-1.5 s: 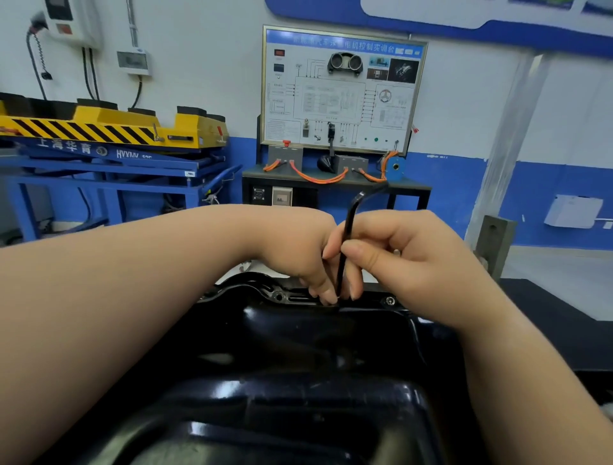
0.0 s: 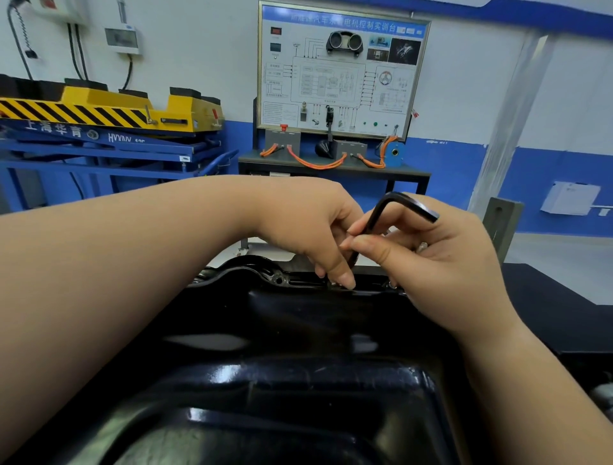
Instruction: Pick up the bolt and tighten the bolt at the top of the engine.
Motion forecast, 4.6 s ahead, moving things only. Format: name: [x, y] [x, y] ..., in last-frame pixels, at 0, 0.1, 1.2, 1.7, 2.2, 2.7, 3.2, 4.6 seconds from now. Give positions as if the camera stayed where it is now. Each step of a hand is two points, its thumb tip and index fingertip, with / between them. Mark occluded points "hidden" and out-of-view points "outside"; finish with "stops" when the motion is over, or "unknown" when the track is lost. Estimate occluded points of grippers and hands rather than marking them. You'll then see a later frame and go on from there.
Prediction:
black L-shaped hex key: [369, 226] [368, 228] [377, 225] [380, 228] [382, 228] [375, 225] [370, 229] [379, 222]
left hand: [358, 282]/[347, 267] [357, 282]/[352, 269] [360, 278]/[354, 271] [364, 282]/[356, 268] stops
right hand: [348, 238]/[348, 229] [345, 243]/[354, 238] [360, 233]/[345, 207] [351, 238]/[362, 235] [352, 239]/[372, 234] [359, 239]/[353, 218] [365, 235]/[347, 205] [357, 238]/[356, 227]

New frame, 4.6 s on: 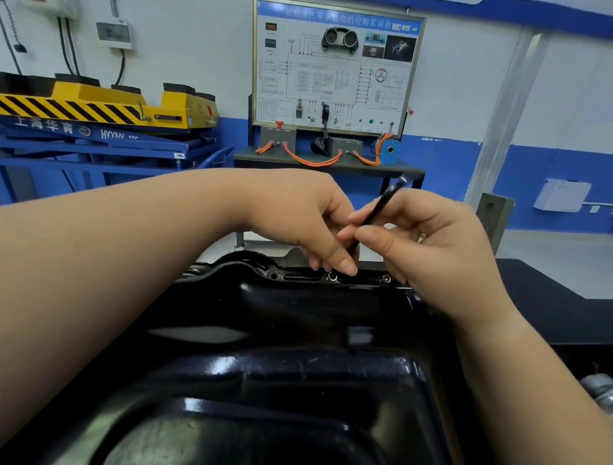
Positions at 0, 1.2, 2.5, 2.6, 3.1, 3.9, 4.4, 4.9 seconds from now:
right hand: [350, 232]/[349, 222] [352, 232]/[352, 227] [345, 236]/[375, 234] [339, 240]/[368, 234] [345, 240]/[356, 238] [346, 237]/[360, 233] [347, 239]/[353, 235] [354, 230]/[338, 213]

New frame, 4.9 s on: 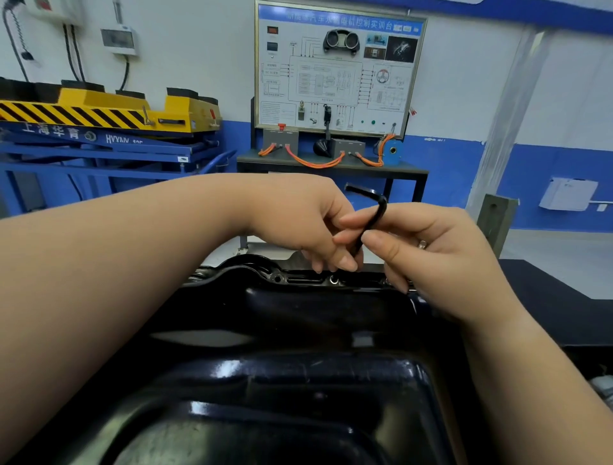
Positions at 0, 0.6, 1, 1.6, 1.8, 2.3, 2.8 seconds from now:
left hand: [355, 268]/[355, 261] [359, 266]/[350, 257] [366, 273]/[356, 264] [364, 272]/[352, 261] [364, 260]/[366, 237] [363, 214]/[382, 207] [365, 200]/[365, 225]
right hand: [357, 233]/[341, 216] [357, 233]/[343, 204] [343, 238]/[362, 239] [347, 237]/[344, 228] [348, 232]/[350, 224] [348, 232]/[348, 218] [354, 242]/[345, 229]

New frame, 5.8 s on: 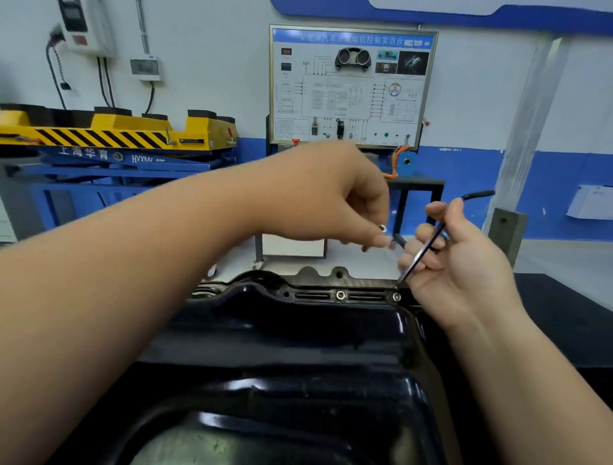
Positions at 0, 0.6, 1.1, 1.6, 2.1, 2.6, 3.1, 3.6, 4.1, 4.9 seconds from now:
black L-shaped hex key: [436, 234] [404, 226] [390, 227] [316, 210] [309, 237] [306, 239] [304, 236] [297, 246] [290, 227] [294, 229]
silver socket-head bolt: [391, 235] [293, 280] [288, 289] [291, 288] [288, 290] [285, 291] [280, 289] [281, 289] [282, 292] hidden
left hand: [391, 244]/[379, 241] [290, 286]/[300, 285] [288, 294]/[294, 288] [291, 293]/[293, 286] [291, 293]/[292, 289] [279, 281]/[293, 286] [283, 286]/[291, 284] [283, 280]/[288, 283] [284, 281]/[300, 283] [289, 292]/[299, 288]
right hand: [451, 199]/[428, 210] [427, 197]/[400, 218] [408, 200]/[379, 215] [313, 177]/[307, 209] [305, 213]/[299, 239] [297, 223]/[294, 246] [297, 246]/[280, 257] [289, 254]/[281, 261] [280, 241]/[276, 248] [270, 260]/[280, 256]

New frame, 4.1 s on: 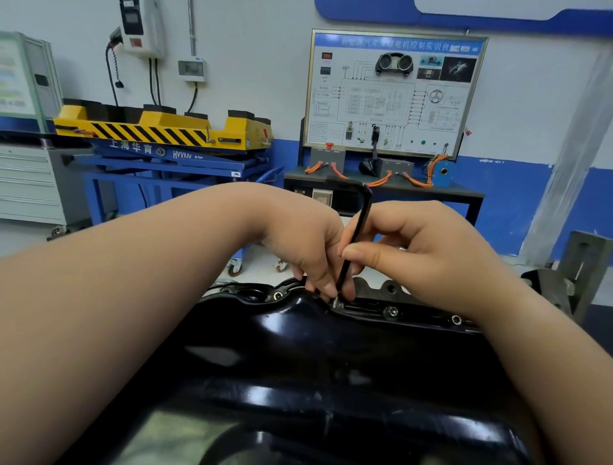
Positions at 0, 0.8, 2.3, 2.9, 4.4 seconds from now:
black L-shaped hex key: [355, 235] [360, 238] [367, 240] [356, 258] [361, 261]
spare silver bolts: hidden [401, 257] [418, 252] [407, 258] [398, 265]
left hand: [336, 290]/[356, 295] [342, 302]/[354, 299] [348, 300]/[356, 292] [342, 304]/[348, 301] [333, 300]/[338, 297]
right hand: [345, 249]/[338, 256] [334, 269]/[342, 264] [343, 265]/[346, 261] [337, 288]/[338, 276] [332, 296]/[347, 281]

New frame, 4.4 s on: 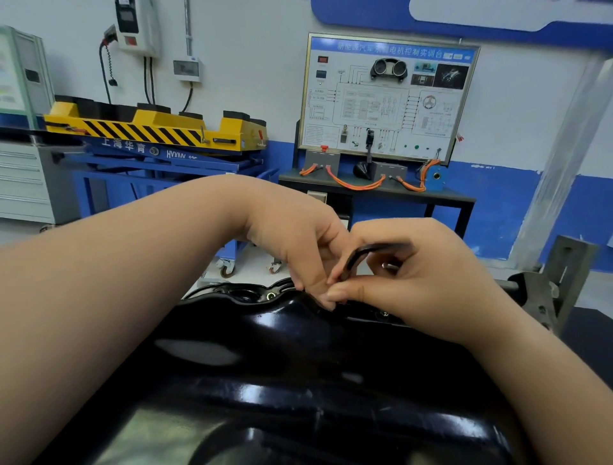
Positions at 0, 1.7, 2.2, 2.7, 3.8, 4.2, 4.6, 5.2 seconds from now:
spare silver bolts: [389, 267] [397, 275] [400, 275] [395, 271] [400, 259] [396, 262] stops
left hand: [325, 301]/[330, 297] [327, 298]/[326, 295] [327, 299]/[332, 295] [331, 304]/[337, 299] [324, 311]/[335, 301] [338, 300]/[346, 298] [338, 307]/[344, 301] [338, 304]/[349, 304]
right hand: [324, 297]/[339, 282] [341, 281]/[311, 264] [328, 291]/[322, 275] [325, 300]/[338, 282] [333, 283]/[334, 273] [345, 274]/[316, 256] [325, 290]/[343, 276] [327, 286]/[347, 273]

